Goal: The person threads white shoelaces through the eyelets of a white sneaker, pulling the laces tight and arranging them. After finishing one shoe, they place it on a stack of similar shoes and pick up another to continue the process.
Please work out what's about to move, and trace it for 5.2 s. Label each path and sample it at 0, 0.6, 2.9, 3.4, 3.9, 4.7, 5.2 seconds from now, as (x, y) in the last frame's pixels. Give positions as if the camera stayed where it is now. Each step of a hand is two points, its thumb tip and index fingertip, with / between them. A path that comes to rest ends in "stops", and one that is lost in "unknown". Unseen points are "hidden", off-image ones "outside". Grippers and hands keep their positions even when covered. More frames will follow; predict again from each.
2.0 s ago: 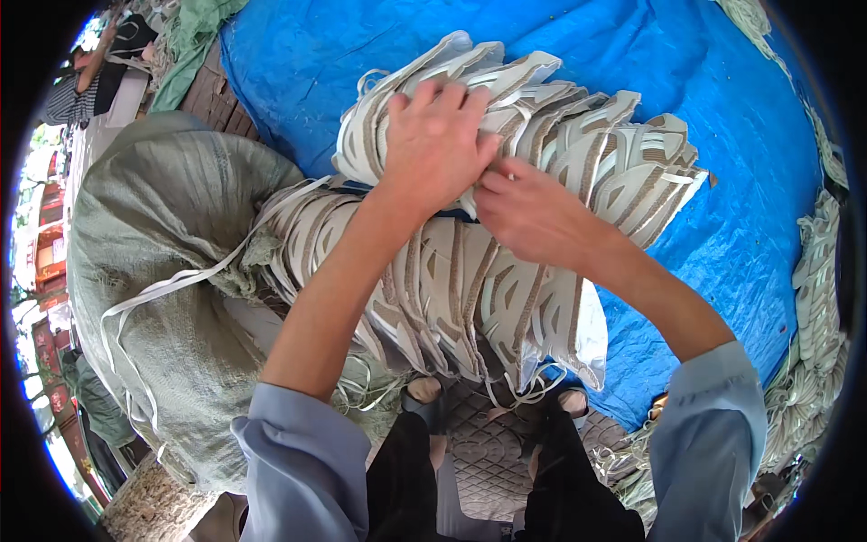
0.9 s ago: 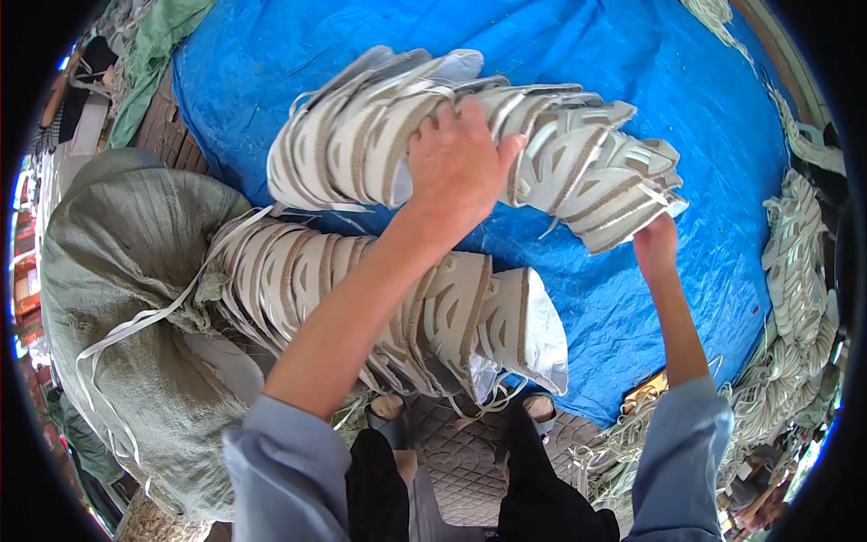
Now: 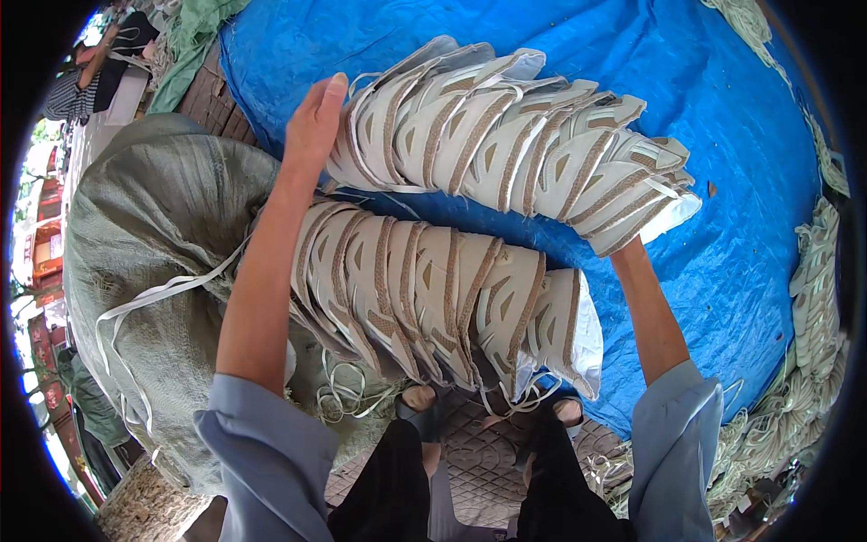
curved stack of white and beige shoe uppers: (512, 142) (518, 171) (535, 154) stops
white flat shoelace: hidden hidden (713, 531) (649, 248) (442, 517) (506, 433) (372, 423)
left hand: (348, 80)/(350, 89) (384, 131)/(375, 124) outside unknown
right hand: (605, 168)/(585, 155) (581, 184)/(565, 172) unknown

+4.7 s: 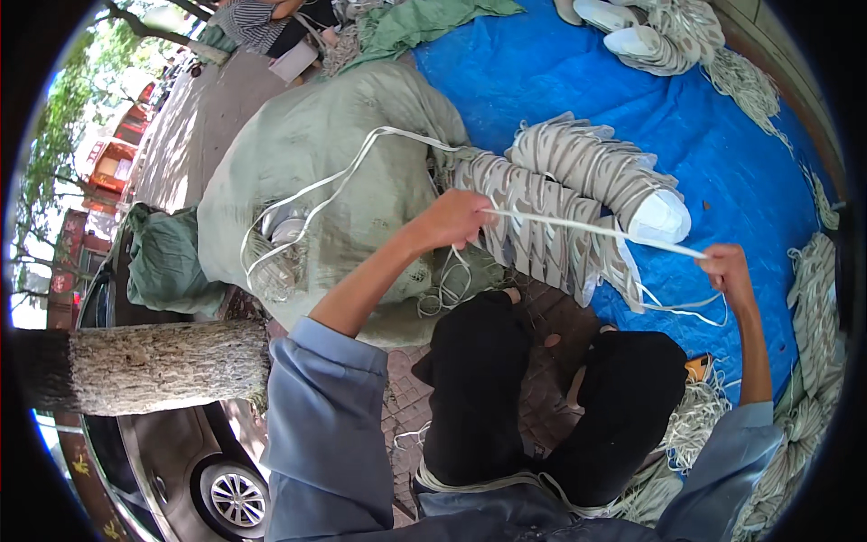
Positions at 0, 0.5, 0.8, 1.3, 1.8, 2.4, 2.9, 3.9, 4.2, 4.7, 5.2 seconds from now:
white flat shoelace: (589, 228) (476, 313) (545, 304) (528, 304) (531, 305) (588, 291) stops
white flat shoelace: (345, 173) (345, 173) (339, 192) (378, 195) (514, 188) (697, 246) (767, 334) (693, 307) (678, 294) (677, 285) (734, 278)
left hand: (493, 216)/(490, 227) (357, 324)/(360, 316) (356, 165)/(353, 161) (378, 158)/(379, 161) (485, 196)/(487, 197) (688, 148)/(682, 170) (772, 329)/(769, 310) (674, 262)/(660, 276) (568, 208)/(558, 220) (444, 183)/(439, 184) (447, 179)/(451, 182)
right hand: (700, 262)/(702, 269) (616, 307)/(606, 289) (595, 289)/(587, 270) (464, 203)/(451, 172) (574, 208)/(578, 202) (763, 311)/(756, 289) (809, 340)/(814, 323) (682, 285)/(679, 275) (672, 271)/(670, 271) (642, 238)/(642, 245) unknown

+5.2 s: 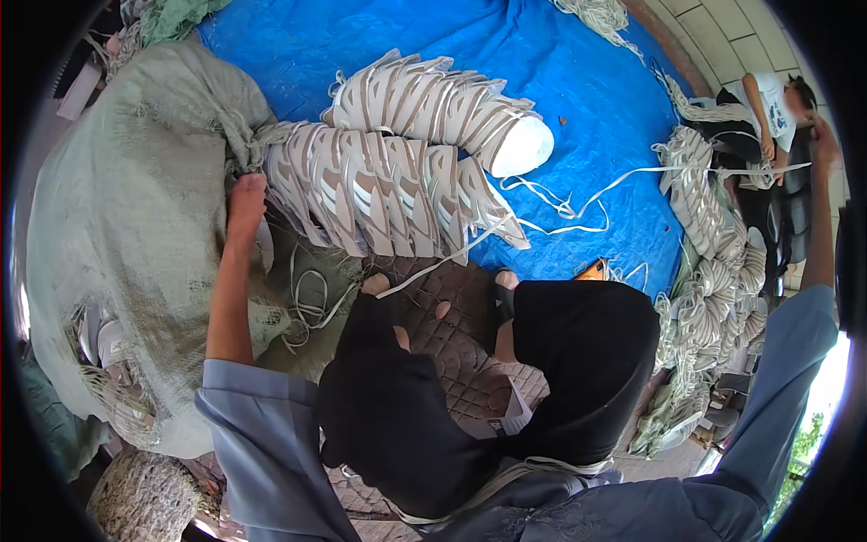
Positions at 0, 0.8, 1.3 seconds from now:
white flat shoelace: (610, 187) (567, 181) (567, 181)
left hand: (256, 177)/(260, 178) (222, 199)/(217, 203) (221, 189)/(226, 187)
right hand: (801, 109)/(797, 102) (486, 192)/(487, 198) (460, 198)/(459, 205)

